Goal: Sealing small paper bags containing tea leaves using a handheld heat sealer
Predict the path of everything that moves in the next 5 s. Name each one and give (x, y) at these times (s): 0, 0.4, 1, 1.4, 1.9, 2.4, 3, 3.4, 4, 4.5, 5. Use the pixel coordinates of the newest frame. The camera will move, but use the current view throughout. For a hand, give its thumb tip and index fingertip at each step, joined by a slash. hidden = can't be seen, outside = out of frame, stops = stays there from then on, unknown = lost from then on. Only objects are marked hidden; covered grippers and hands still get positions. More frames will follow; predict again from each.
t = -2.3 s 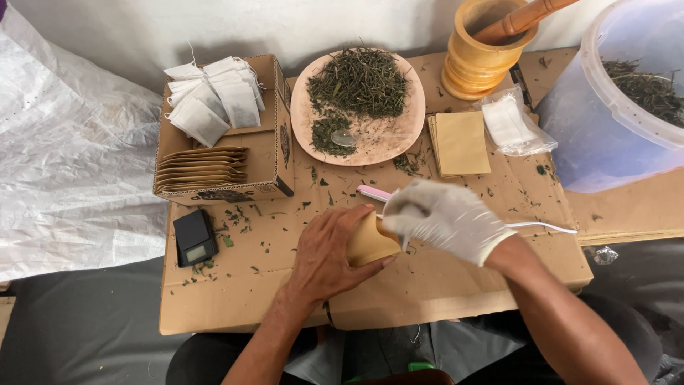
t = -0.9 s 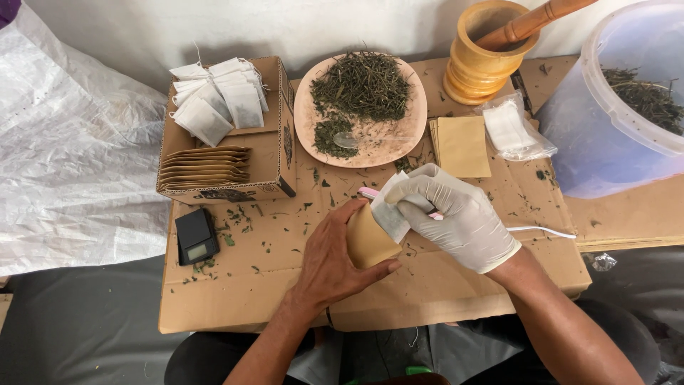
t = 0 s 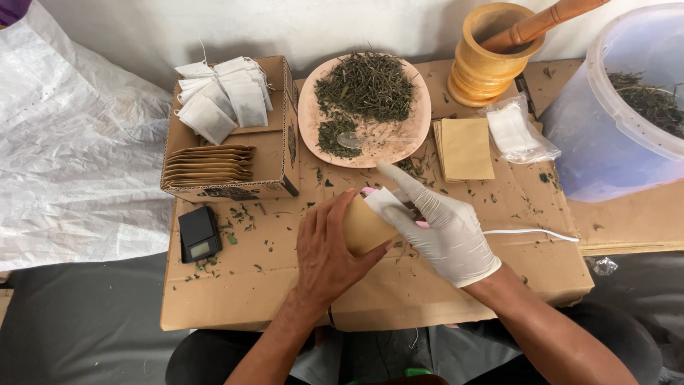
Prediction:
brown kraft paper pouch: (364, 228) (362, 229) (361, 228) (359, 212) (350, 221) (357, 235) (370, 221) (354, 209) (368, 234) (366, 245) (370, 250)
left hand: (392, 244)/(354, 188) (386, 241)/(355, 192) (388, 242)/(361, 198) (288, 220)/(313, 172) (298, 220)/(326, 194) (313, 233)/(340, 211) (363, 237)/(365, 214) (350, 218)/(350, 205) (353, 233)/(357, 220) (358, 226)/(359, 221) (351, 222)/(355, 220)
right hand: (387, 205)/(385, 166) (376, 216)/(373, 203) (362, 240)/(366, 218) (381, 216)/(373, 202) (384, 229)/(366, 208) (378, 241)/(355, 219) (381, 229)/(370, 211) (387, 206)/(392, 180) (371, 244)/(367, 224) (369, 250)/(371, 241) (369, 228)/(370, 223)

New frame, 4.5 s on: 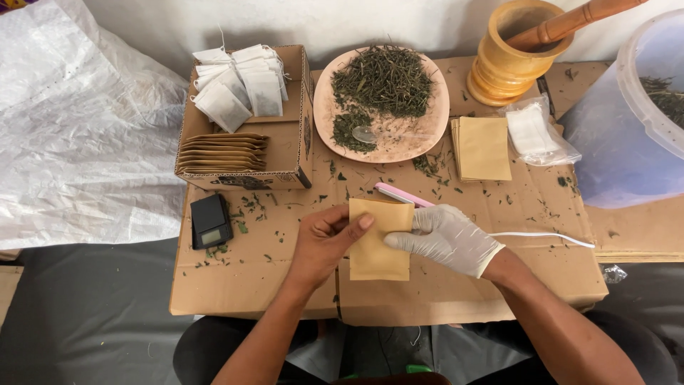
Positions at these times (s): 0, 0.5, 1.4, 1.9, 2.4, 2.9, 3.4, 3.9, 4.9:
brown kraft paper pouch: (381, 240) (385, 245) (391, 265) (391, 269) (384, 255) (384, 262) stops
left hand: (373, 220)/(373, 215) (367, 216)/(371, 214) (361, 232)/(364, 221) (358, 237)/(368, 229) (357, 233)/(371, 225) (359, 232)/(366, 222) (363, 235)/(369, 225) (355, 233)/(364, 231) (351, 233)/(366, 232)
right hand: (383, 244)/(385, 236) (385, 223)/(386, 218) (384, 228)/(373, 214) (404, 232)/(388, 226) (394, 238)/(377, 191) (381, 232)/(371, 212) (391, 238)/(376, 210) (388, 237)/(369, 233) (407, 239)/(400, 228)

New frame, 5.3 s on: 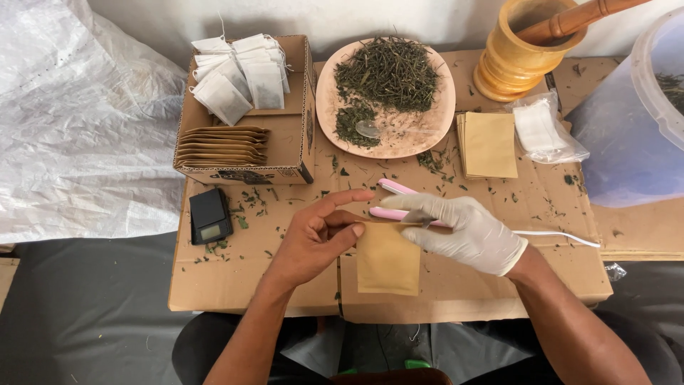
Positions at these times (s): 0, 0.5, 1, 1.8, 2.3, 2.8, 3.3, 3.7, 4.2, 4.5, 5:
brown kraft paper pouch: (388, 258) (372, 244) (326, 192) (329, 192) (337, 193) (359, 200) (366, 206) (367, 207) (369, 209) stops
pink handheld heat sealer: (408, 206) (408, 206) (408, 206) (407, 204) (403, 192) (395, 183) (397, 175) (401, 172) stops
left hand: (357, 228)/(365, 203) (355, 210)/(359, 199) (322, 198)/(318, 169) (321, 191)/(314, 167) (331, 194)/(330, 183) (360, 200)/(358, 193) (368, 206)/(365, 198) stops
right hand: (394, 236)/(374, 203) (393, 221)/(384, 211) (498, 155)/(456, 156) (423, 231)/(433, 177) (426, 220)/(437, 187) (406, 220)/(410, 166) (399, 209)/(404, 174) (400, 206)/(407, 173) stops

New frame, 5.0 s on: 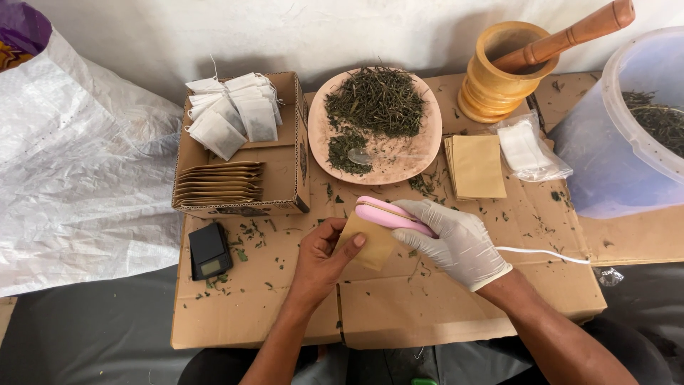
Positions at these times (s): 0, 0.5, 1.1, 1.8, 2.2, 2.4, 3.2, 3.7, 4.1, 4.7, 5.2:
brown kraft paper pouch: (367, 238) (370, 243) (372, 256) (372, 253) (372, 255) stops
pink handheld heat sealer: (394, 217) (392, 222) (388, 234) (390, 228) (389, 229) (389, 229) (389, 230) (390, 230) (390, 230) (393, 229) (396, 232)
left hand: (365, 236)/(364, 228) (360, 236)/(363, 213) (367, 245)/(362, 214) (365, 247)/(361, 218) (375, 244)/(377, 234) (374, 244)/(376, 236) (376, 244)/(376, 243) (375, 244)/(377, 243) (374, 243)/(377, 241) (379, 240)/(384, 238) (379, 243)/(382, 244)
right hand: (398, 234)/(399, 204) (395, 238)/(397, 207) (393, 248)/(389, 219) (396, 240)/(392, 214) (396, 240)/(389, 214) (395, 240)/(390, 215) (397, 241)/(391, 216) (399, 243)/(393, 217) (396, 243)/(391, 215) (394, 248)/(391, 217) (392, 250)/(391, 220)

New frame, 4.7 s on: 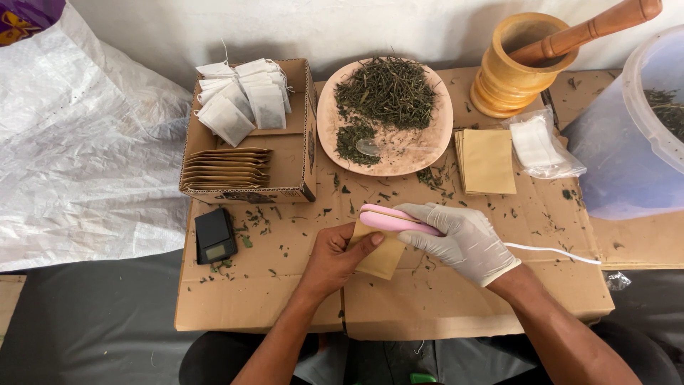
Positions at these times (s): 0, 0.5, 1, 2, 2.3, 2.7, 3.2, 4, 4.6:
brown kraft paper pouch: (377, 247) (378, 249) (378, 249) (377, 244) (378, 242) (377, 225) (378, 225) (374, 232) (373, 233)
pink handheld heat sealer: (400, 220) (402, 223) (402, 223) (400, 220) (403, 217) (401, 201) (402, 200) (396, 208) (396, 209)
left hand: (386, 230)/(390, 228) (385, 233)/(388, 235) (381, 236)/(382, 244) (372, 236)/(374, 236) (380, 237)/(382, 235) (377, 241)/(377, 239) (383, 239)/(383, 240) (377, 231)/(377, 237) (382, 230)/(378, 242)
right hand: (400, 240)/(398, 209) (398, 241)/(398, 212) (399, 240)/(399, 212) (398, 234)/(395, 209) (401, 229)/(398, 205) (398, 214)/(395, 190) (401, 210)/(397, 190) (399, 220)/(394, 197) (399, 222)/(394, 199)

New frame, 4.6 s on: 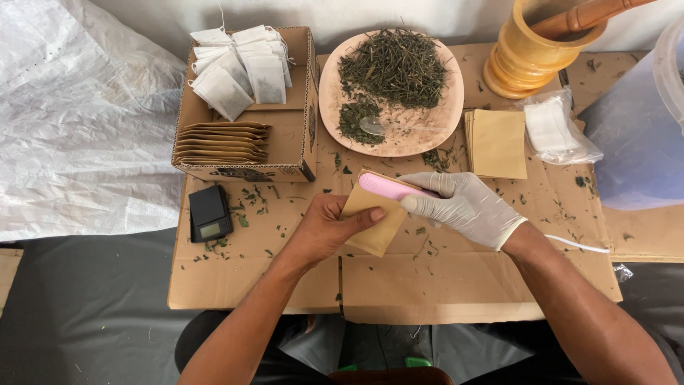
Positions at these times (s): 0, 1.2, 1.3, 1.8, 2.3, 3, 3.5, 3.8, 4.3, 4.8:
brown kraft paper pouch: (375, 215) (374, 217) (374, 216) (371, 222) (371, 222) (370, 224) (371, 225) (371, 225) (342, 201) (321, 188)
pink handheld heat sealer: (400, 190) (401, 186) (401, 186) (396, 191) (395, 190) (395, 191) (394, 193) (395, 193) (424, 168) (406, 201)
left hand: (384, 212)/(379, 224) (363, 195)/(355, 224) (363, 196)/(355, 224) (367, 202)/(360, 224) (365, 201)/(357, 225) (367, 201)/(357, 226) (367, 201)/(359, 225) (366, 203)/(357, 226) (332, 189)/(334, 210) (311, 179)/(317, 190)
right hand: (403, 204)/(398, 180) (399, 199)/(402, 170) (394, 201)/(397, 170) (393, 208)/(394, 179) (393, 208)/(395, 178) (390, 208)/(393, 175) (392, 210)/(393, 179) (391, 211)/(392, 179) (416, 189)/(426, 148) (405, 219)/(404, 186)

